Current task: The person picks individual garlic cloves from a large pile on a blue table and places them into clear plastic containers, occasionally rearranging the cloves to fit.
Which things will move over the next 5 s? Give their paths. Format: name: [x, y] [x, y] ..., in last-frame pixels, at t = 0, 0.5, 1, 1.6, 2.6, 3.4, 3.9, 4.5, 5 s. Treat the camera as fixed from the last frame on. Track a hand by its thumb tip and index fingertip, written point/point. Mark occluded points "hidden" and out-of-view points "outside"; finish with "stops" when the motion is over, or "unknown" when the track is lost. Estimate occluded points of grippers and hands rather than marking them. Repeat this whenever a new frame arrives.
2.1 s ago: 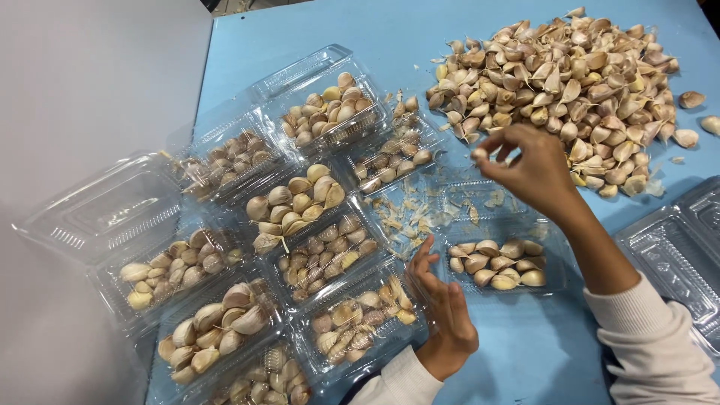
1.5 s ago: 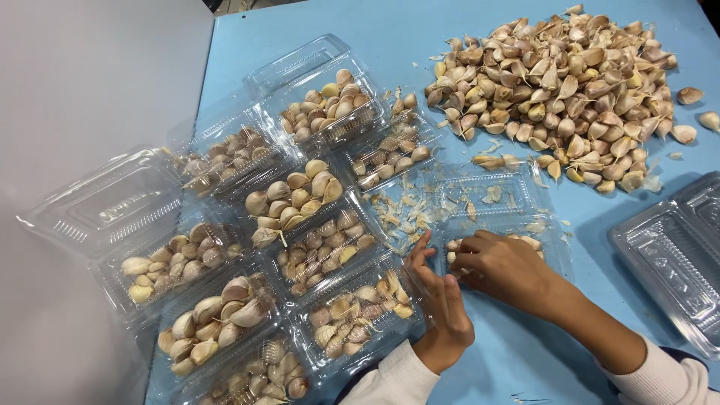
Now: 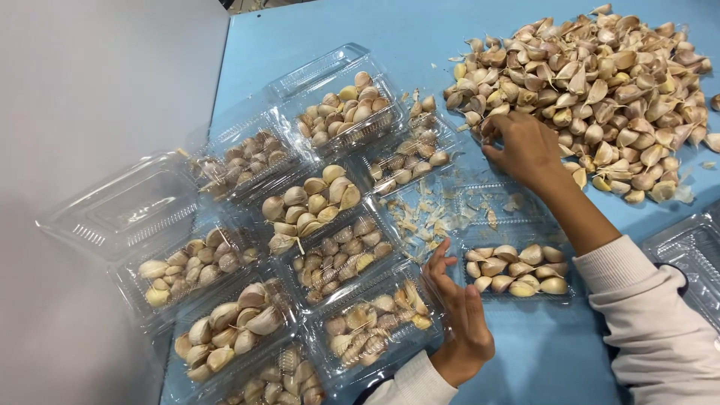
clear clamshell container filled with garlic: [515, 266] [515, 266] [515, 266] [515, 266] [515, 266] [523, 276] [532, 260] [548, 236] [470, 131]
pale garlic clove: [487, 137] [507, 172] [485, 286] [485, 287] [494, 308] hidden hidden hidden hidden
left hand: [466, 290]/[452, 248] [465, 288]/[454, 250] [467, 287]/[457, 257] [470, 291]/[458, 255] [467, 297]/[460, 269] [487, 311]/[468, 263] [489, 323]/[488, 282] [519, 365]/[485, 277] [500, 336]/[495, 295]
right hand: [485, 150]/[494, 138] [498, 179]/[500, 165] [488, 294]/[486, 288] [489, 292]/[489, 292] [635, 216]/[591, 191] [577, 262]/[599, 224] [580, 241]/[576, 242] [612, 216]/[604, 210] [519, 108]/[511, 113]

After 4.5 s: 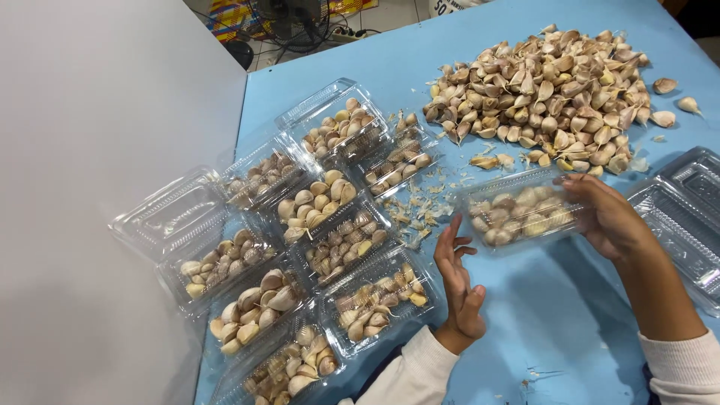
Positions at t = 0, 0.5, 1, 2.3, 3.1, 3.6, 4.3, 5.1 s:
clear clamshell container filled with garlic: [522, 211] [440, 131] [396, 159] stops
clear plastic clamshell container: hidden hidden hidden [687, 217] [687, 217] [702, 217] [707, 224] outside
left hand: [477, 285]/[449, 228] [464, 269]/[461, 243] [462, 262]/[462, 239] [470, 262]/[468, 242] [474, 259]/[473, 243] [536, 278]/[550, 239] [595, 268]/[620, 228] [607, 272]/[616, 235]
right hand: [567, 184]/[561, 181] [473, 106]/[469, 112] [418, 124]/[429, 132] [470, 151]/[474, 150] [619, 225]/[621, 222] [630, 229]/[636, 230] [637, 226]/[643, 231] outside

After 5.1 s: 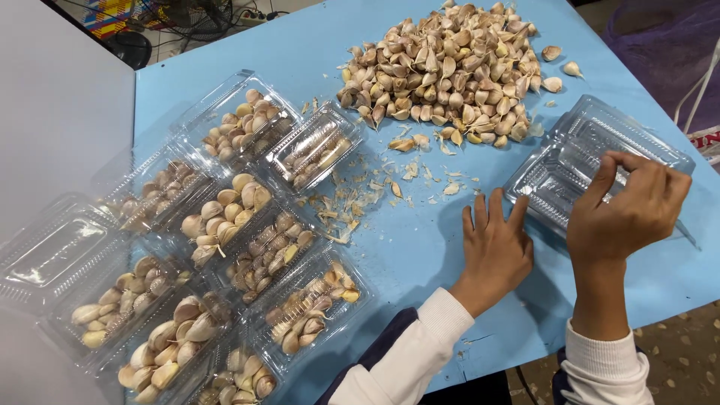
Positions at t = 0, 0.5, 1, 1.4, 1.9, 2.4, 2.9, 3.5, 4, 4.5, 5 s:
clear plastic clamshell container: [599, 174] [609, 175] [680, 108] [469, 205] [433, 205] [422, 202] [428, 200] [407, 212] [400, 209] stops
left hand: [520, 238]/[524, 201] [523, 236]/[530, 202] [532, 236]/[528, 194] [411, 210]/[434, 194] [399, 239]/[380, 223] [402, 237]/[369, 228] [457, 296]/[402, 253] [433, 285]/[435, 247] [426, 283]/[435, 257] [431, 286]/[433, 266] [427, 287]/[429, 265]
right hand: [612, 156]/[616, 161] [663, 113]/[660, 125] [719, 93]/[703, 99] [453, 226]/[447, 224] [420, 238]/[425, 232] [459, 206]/[476, 177] [473, 195]/[478, 177] [443, 180]/[452, 167] [476, 84]/[472, 61] [473, 93]/[476, 74] [476, 80]/[486, 83]

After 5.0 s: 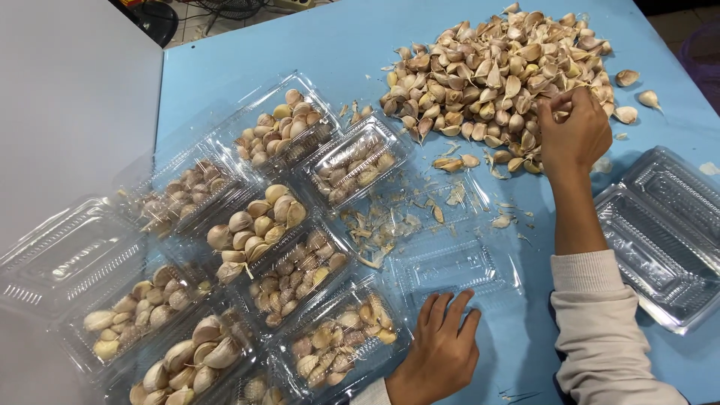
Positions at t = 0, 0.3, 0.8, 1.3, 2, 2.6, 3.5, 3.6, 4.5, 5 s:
pinkish garlic clove: [556, 108] [551, 113] [501, 141] [469, 255] [476, 254] [470, 266] [436, 273] [436, 272] [471, 281] [482, 282]
left hand: [471, 338]/[475, 314] [469, 336]/[476, 314] [464, 331]/[471, 308] [465, 331]/[470, 305] [466, 332]/[472, 305] [466, 332]/[473, 307] [466, 332]/[473, 307] [467, 332]/[473, 307] [467, 330]/[472, 306] [460, 322]/[470, 309]
right hand: [543, 104]/[555, 108] [544, 110]/[558, 112] [490, 147]/[490, 142] [462, 260]/[462, 247] [475, 256]/[481, 251] [480, 255]/[479, 244] [442, 276]/[431, 267] [441, 274]/[436, 265] [468, 284]/[464, 277] [477, 288]/[469, 277]

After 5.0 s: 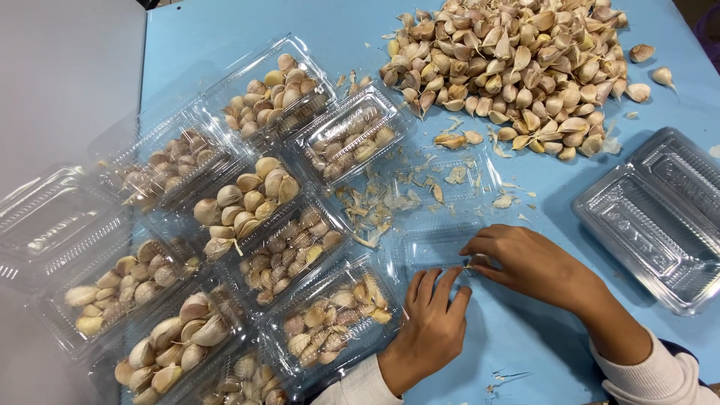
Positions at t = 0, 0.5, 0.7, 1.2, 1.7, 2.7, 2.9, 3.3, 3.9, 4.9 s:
pinkish garlic clove: [478, 262] [470, 224] [468, 225] [466, 224] [468, 222] stops
cream and pink garlic clove: hidden hidden hidden hidden hidden [599, 117] [600, 118] [520, 180] [469, 239] [467, 238]
left hand: [455, 302]/[465, 290] [444, 295]/[461, 288] stops
right hand: [472, 268]/[464, 257] [475, 228]/[480, 226] [473, 225]/[480, 222] [474, 218]/[481, 222] [486, 221]/[477, 219] [572, 141]/[576, 123] [571, 144]/[580, 133] [513, 192]/[519, 175] [475, 241]/[474, 226] [497, 187]/[503, 191]

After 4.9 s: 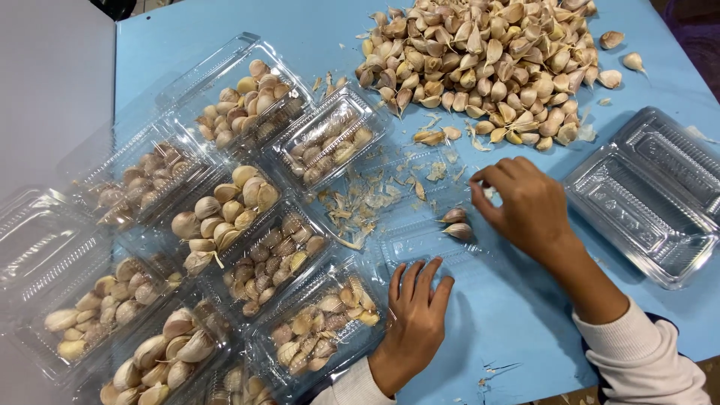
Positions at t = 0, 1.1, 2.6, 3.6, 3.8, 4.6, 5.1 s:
cream and pink garlic clove: [459, 232] [459, 232] [459, 232] [459, 232] [459, 232] [441, 239] [438, 240]
tan garlic clove: hidden [489, 126] [460, 245] hidden hidden hidden hidden
left hand: [428, 287]/[449, 280] [425, 289]/[443, 282] [425, 288]/[444, 281] [437, 305]/[433, 268] [437, 303]/[435, 267] stops
right hand: [475, 181]/[481, 184] [492, 135]/[490, 119] [463, 251]/[459, 238] [458, 246]/[462, 234] [456, 236]/[456, 222] [453, 233]/[451, 223] [441, 242]/[445, 230]

